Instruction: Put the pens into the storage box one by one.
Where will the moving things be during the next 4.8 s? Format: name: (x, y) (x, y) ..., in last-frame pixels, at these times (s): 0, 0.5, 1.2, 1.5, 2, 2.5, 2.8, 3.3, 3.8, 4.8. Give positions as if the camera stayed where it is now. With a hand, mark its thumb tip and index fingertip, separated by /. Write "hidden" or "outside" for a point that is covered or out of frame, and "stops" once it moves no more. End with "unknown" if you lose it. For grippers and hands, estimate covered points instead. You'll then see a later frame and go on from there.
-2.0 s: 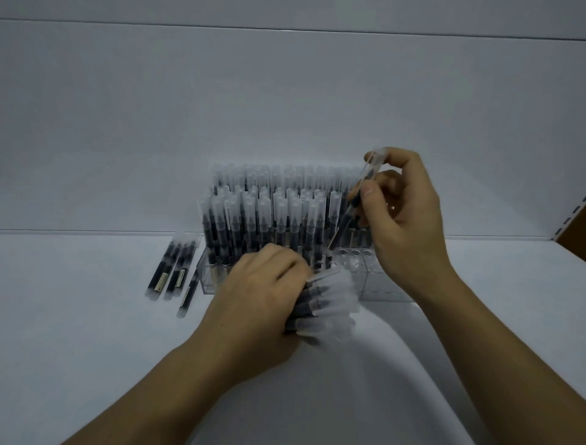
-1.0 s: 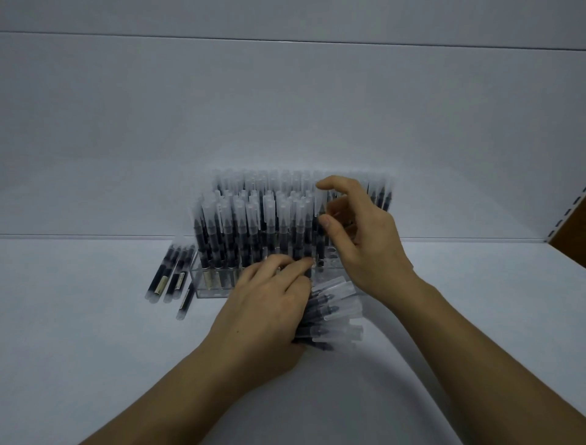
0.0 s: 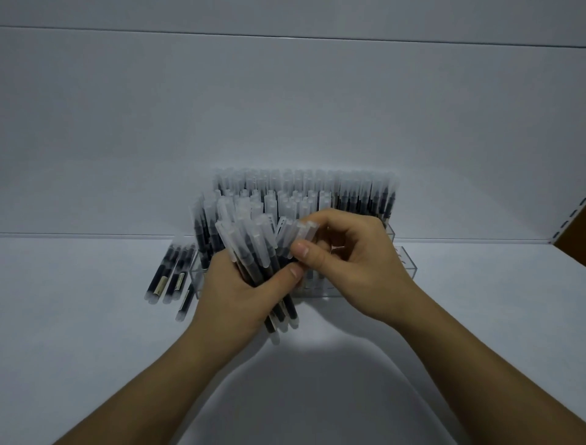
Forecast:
bunch of black pens with translucent caps: (262, 264) (228, 246) (299, 311) (299, 310) (299, 309) (255, 262) (257, 263) (256, 247) (296, 302) (300, 303)
black pen with translucent cap: (293, 261) (318, 226) (334, 225) (322, 230) (312, 242) hidden hidden hidden hidden hidden
black pen with translucent cap: hidden hidden hidden hidden hidden hidden (286, 270) (310, 245) (349, 221) (327, 234)
left hand: (301, 258)/(303, 249) (261, 241)/(268, 260) (286, 313)/(303, 294) (279, 333)/(298, 294) (283, 332)/(302, 290) (293, 269)/(291, 255) (296, 266)/(296, 232) (284, 257)/(278, 267) (267, 314)/(292, 287) (271, 313)/(291, 284)
right hand: (295, 243)/(295, 242) (344, 195)/(337, 196) (334, 195)/(341, 192) (310, 204)/(333, 179) (307, 212)/(316, 203) (315, 220)/(312, 213) (289, 245)/(293, 233) (326, 210)/(328, 207) (357, 188)/(357, 178) (323, 207)/(337, 179)

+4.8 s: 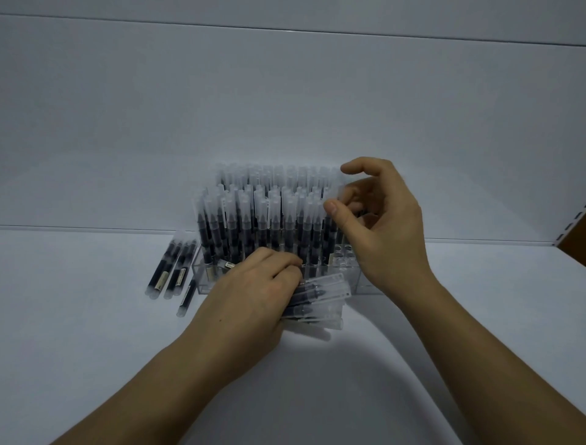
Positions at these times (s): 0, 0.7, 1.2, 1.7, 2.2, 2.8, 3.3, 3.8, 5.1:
bunch of black pens with translucent caps: (302, 300) (303, 300) (255, 252) (253, 241) (309, 313) (302, 292) (305, 294) (304, 295) (247, 246)
black pen with translucent cap: hidden hidden (289, 250) (310, 236) (373, 210) (352, 208) (342, 219) (335, 230) hidden
left hand: (272, 310)/(294, 282) (276, 307)/(299, 277) (292, 248)/(289, 230) (288, 247)/(287, 241) (282, 328)/(307, 299) (285, 306)/(308, 279) (283, 305)/(308, 274) (282, 308)/(310, 272) (290, 245)/(291, 238)
right hand: (328, 204)/(343, 176) (316, 225)/(329, 204) (314, 221)/(310, 212) (326, 207)/(333, 202) (389, 172)/(411, 154) (358, 173)/(378, 158) (342, 192)/(352, 174) (332, 205)/(337, 189) (325, 215)/(324, 213)

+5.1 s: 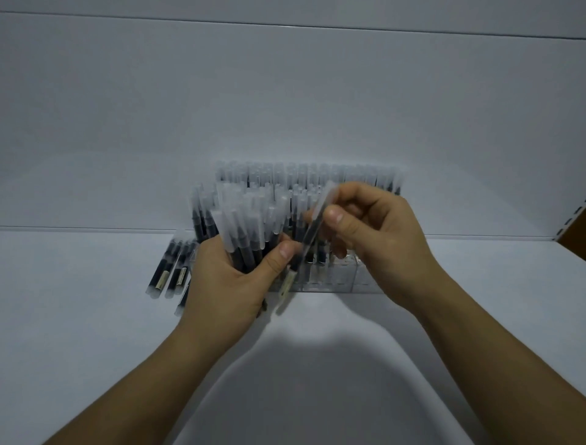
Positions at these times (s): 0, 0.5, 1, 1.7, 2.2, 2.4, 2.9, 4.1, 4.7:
bunch of black pens with translucent caps: (248, 244) (303, 298) (304, 299) (306, 299) (305, 294) (296, 270) (257, 252) (303, 299) (304, 300)
black pen with translucent cap: (306, 246) (362, 200) (350, 208) (338, 226) (333, 230) (333, 230) hidden hidden hidden
black pen with translucent cap: hidden hidden hidden hidden hidden hidden (297, 261) (348, 212) (337, 232)
left hand: (292, 243)/(292, 236) (285, 312)/(305, 285) (285, 313)/(307, 284) (286, 309)/(309, 279) (283, 305)/(307, 271) (292, 281)/(297, 269) (303, 257)/(303, 228) (285, 319)/(299, 296) (287, 317)/(301, 293)
right hand: (326, 213)/(325, 211) (377, 177)/(379, 157) (355, 185)/(362, 166) (336, 207)/(341, 183) (328, 218)/(334, 191) (331, 218)/(340, 182) (305, 229)/(302, 213) (360, 184)/(359, 162) (344, 207)/(351, 197)

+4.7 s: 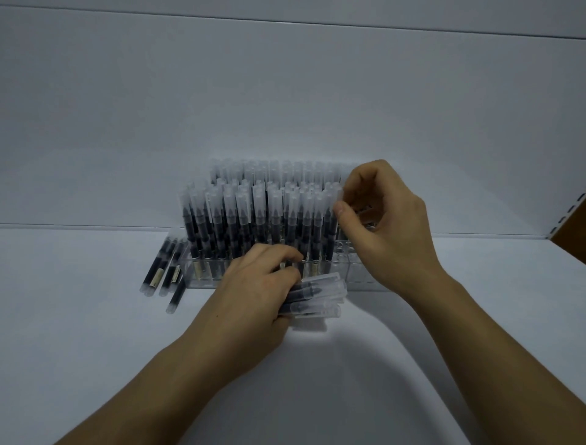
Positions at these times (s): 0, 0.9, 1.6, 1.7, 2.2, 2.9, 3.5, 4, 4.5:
bunch of black pens with translucent caps: (299, 297) (245, 248) (293, 291) (303, 303) (306, 312) (297, 297) (291, 293) (255, 249) (253, 250)
black pen with translucent cap: hidden (289, 268) (363, 212) (368, 209) (366, 198) (341, 215) (336, 227) hidden hidden
left hand: (281, 314)/(296, 290) (290, 250)/(291, 241) (281, 295)/(313, 253) (282, 304)/(317, 264) (284, 317)/(318, 288) (286, 301)/(305, 277) (286, 302)/(308, 272) (294, 252)/(293, 250) (285, 245)/(294, 238)
right hand: (339, 204)/(345, 194) (308, 220)/(298, 207) (377, 177)/(366, 165) (384, 172)/(372, 160) (389, 172)/(382, 152) (353, 191)/(344, 169) (340, 203)/(334, 187) (324, 211)/(319, 194) (306, 220)/(307, 209)

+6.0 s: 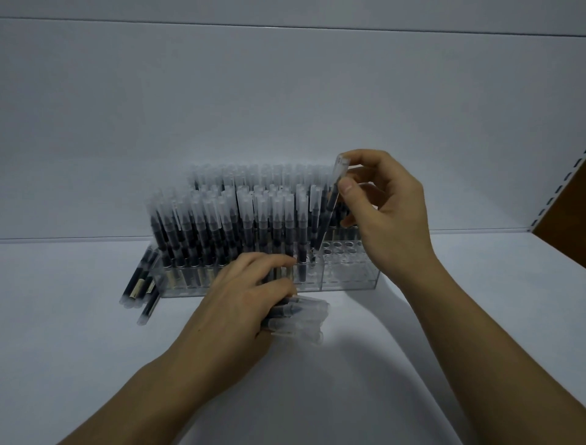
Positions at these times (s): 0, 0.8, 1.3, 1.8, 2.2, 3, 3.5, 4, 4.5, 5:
bunch of black pens with translucent caps: (284, 317) (283, 315) (242, 265) (224, 261) (233, 261) (286, 312) (285, 309) (280, 291) (239, 277) (230, 267)
clear plastic pen storage box: (267, 268) (267, 268) (267, 268) (267, 268) (267, 268) (268, 267) (268, 267) (257, 270) stops
black pen with translucent cap: (328, 206) (314, 227) hidden hidden hidden hidden hidden hidden hidden hidden
black pen with translucent cap: hidden hidden (265, 279) (264, 274) (301, 241) (335, 206) (316, 228) (305, 234) hidden hidden
black pen with translucent cap: hidden hidden hidden hidden hidden hidden hidden hidden (261, 271) (273, 267)
left hand: (269, 319)/(294, 303) (274, 316)/(295, 299) (280, 270)/(286, 255) (274, 264)/(268, 254) (251, 253)/(263, 260) (258, 313)/(298, 280) (265, 309)/(295, 276) (255, 304)/(278, 273) (282, 276)/(295, 290) (265, 258)/(290, 255)
right hand: (344, 181)/(340, 165) (320, 207)/(315, 188) (311, 206)/(311, 187) (280, 235)/(278, 216) (317, 192)/(311, 174) (344, 178)/(352, 159) (319, 201)/(319, 184) (306, 216)/(308, 200) (277, 235)/(271, 217) (281, 235)/(277, 227)

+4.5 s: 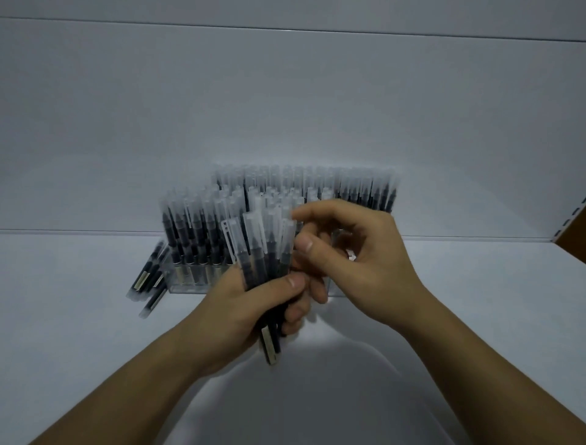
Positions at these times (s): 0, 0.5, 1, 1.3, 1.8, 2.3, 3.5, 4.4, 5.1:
bunch of black pens with translucent caps: (263, 275) (254, 265) (301, 300) (305, 308) (307, 300) (308, 301) (256, 267) (301, 305) (309, 304)
black pen with translucent cap: (284, 271) (296, 267) (372, 206) (368, 206) (352, 209) (337, 225) hidden hidden hidden
black pen with translucent cap: hidden hidden hidden hidden hidden hidden hidden (369, 204) (343, 218)
left hand: (306, 277)/(317, 291) (288, 257)/(313, 256) (289, 300)/(315, 270) (283, 315)/(313, 271) (282, 304)/(311, 267) (281, 304)/(312, 267) (292, 267)/(319, 243) (282, 305)/(316, 264) (280, 310)/(309, 270)
right hand: (301, 236)/(295, 218) (305, 235)/(301, 228) (389, 173)/(387, 165) (381, 179)/(388, 169) (357, 188)/(366, 174) (337, 203)/(343, 188) (315, 216)/(311, 216) (393, 169)/(399, 152) (350, 191)/(351, 167)

